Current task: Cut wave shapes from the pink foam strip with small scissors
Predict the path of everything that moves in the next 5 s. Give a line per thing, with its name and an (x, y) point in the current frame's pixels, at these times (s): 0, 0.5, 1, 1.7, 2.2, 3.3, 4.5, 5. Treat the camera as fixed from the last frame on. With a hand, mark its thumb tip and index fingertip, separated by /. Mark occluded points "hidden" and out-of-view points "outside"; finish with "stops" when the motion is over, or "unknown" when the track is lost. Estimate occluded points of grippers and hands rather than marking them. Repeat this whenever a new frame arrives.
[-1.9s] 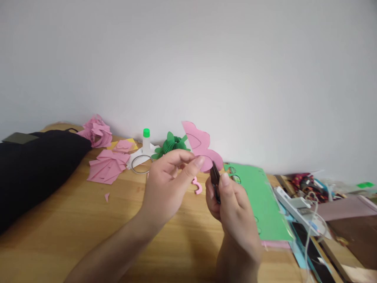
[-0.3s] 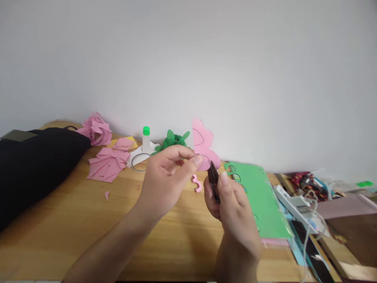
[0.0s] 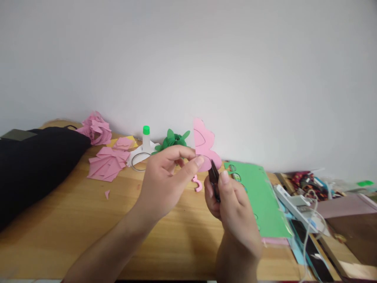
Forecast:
pink wave-shaped foam piece: (206, 145) (206, 145) (208, 144) (210, 145) (211, 147) (217, 150) (222, 157) (223, 163)
left hand: (201, 158)/(200, 165) (200, 158)/(200, 164) (204, 160)/(206, 166) (205, 161)/(207, 171) (202, 161)/(204, 171) (203, 162)/(204, 171) (204, 163)/(206, 173) (204, 167)/(205, 180)

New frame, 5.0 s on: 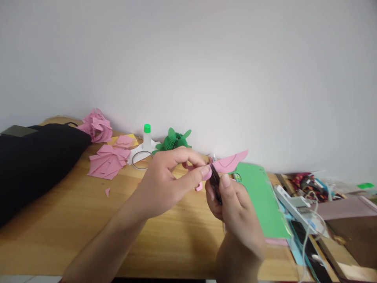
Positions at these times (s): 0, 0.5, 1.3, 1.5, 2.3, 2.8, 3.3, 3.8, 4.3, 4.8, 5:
small dark thread scissors: (215, 180) (215, 179) (214, 180) (216, 177) (231, 167) (224, 173) (252, 172) (263, 171) (275, 178) (221, 174) (225, 174)
pink wave-shaped foam piece: (226, 164) (226, 163) (229, 166) (221, 156) (216, 153) (202, 172) (211, 166) (217, 165) (218, 141) (228, 149) (230, 156)
left hand: (207, 168)/(207, 180) (207, 167)/(206, 179) (207, 167)/(207, 179) (207, 167)/(210, 177) (208, 161)/(212, 172) (205, 158)/(201, 163) (203, 161)/(199, 166) (206, 163)/(204, 169) (201, 152)/(199, 157) (214, 162)/(212, 172) (218, 169)/(212, 180)
right hand: (220, 173)/(213, 203) (219, 173)/(213, 204) (217, 174)/(214, 204) (222, 170)/(210, 197) (209, 168)/(212, 172) (207, 181)/(212, 188) (247, 178)/(249, 183) (250, 169)/(240, 176) (281, 176)/(246, 181) (229, 167)/(211, 189) (234, 166)/(214, 191)

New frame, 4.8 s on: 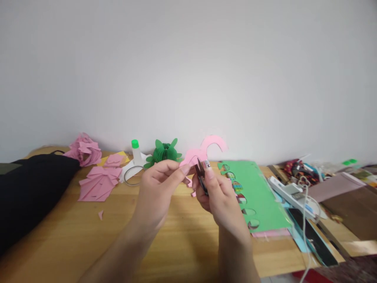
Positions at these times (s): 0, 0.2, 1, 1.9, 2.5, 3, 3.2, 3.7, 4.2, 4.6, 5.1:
pink wave-shaped foam piece: (201, 152) (204, 157) (206, 159) (206, 160) (205, 161) (204, 163) (203, 163) (203, 164) (201, 164) (200, 164) (198, 163)
left hand: (191, 165)/(191, 174) (196, 171)/(191, 182) (196, 172)/(191, 181) (190, 169)/(191, 178) (188, 165)/(190, 175) (186, 164)/(186, 173) (185, 164)/(186, 172) (188, 165)/(189, 169) (191, 168)/(193, 174) (190, 169)/(191, 175) (187, 166)/(189, 172)
right hand: (205, 167)/(195, 191) (210, 166)/(198, 192) (212, 165)/(201, 194) (209, 168)/(204, 198) (208, 168)/(202, 198) (206, 170)/(204, 199) (205, 170)/(205, 201) (205, 171)/(204, 201) (204, 170)/(199, 200) stops

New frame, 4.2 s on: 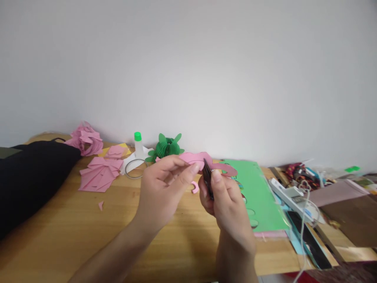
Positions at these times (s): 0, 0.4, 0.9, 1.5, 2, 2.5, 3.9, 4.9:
pink wave-shaped foam piece: (210, 163) (209, 162) (206, 161) (201, 159) stops
left hand: (199, 166)/(201, 172) (198, 166)/(199, 173) (195, 163)/(197, 169) (193, 163)/(197, 171) (190, 160)/(194, 167) (190, 159)/(196, 169) (189, 164)/(194, 174) (190, 164)/(194, 176)

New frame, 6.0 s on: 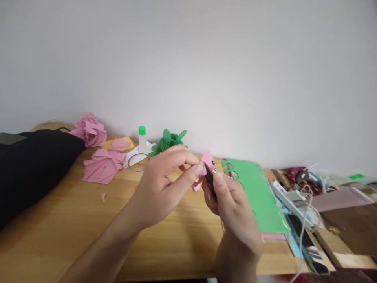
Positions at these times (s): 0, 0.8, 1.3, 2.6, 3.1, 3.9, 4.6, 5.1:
small dark thread scissors: (210, 178) (209, 178) (208, 181) (207, 179) (224, 168) (216, 170) (207, 179) (204, 180)
pink wave-shaped foam piece: (208, 160) (207, 161) (207, 164) (202, 169) (196, 169) (202, 171) (194, 176) (192, 178)
left hand: (201, 165)/(201, 183) (201, 168)/(204, 185) (200, 171)/(204, 185) (199, 172)/(202, 187) (203, 167)/(205, 172) (202, 164)/(203, 162) (190, 173)/(188, 168) (188, 181)/(190, 178)
right hand: (212, 172)/(208, 201) (211, 172)/(213, 203) (210, 173)/(214, 205) (210, 172)/(206, 201) (205, 170)/(207, 179) (212, 171)/(210, 181) (200, 177)/(199, 176) (197, 180)/(197, 178)

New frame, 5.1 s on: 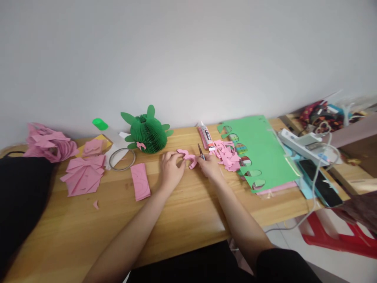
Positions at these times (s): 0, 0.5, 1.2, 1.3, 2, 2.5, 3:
small dark thread scissors: (201, 154) (202, 156) (194, 156) stops

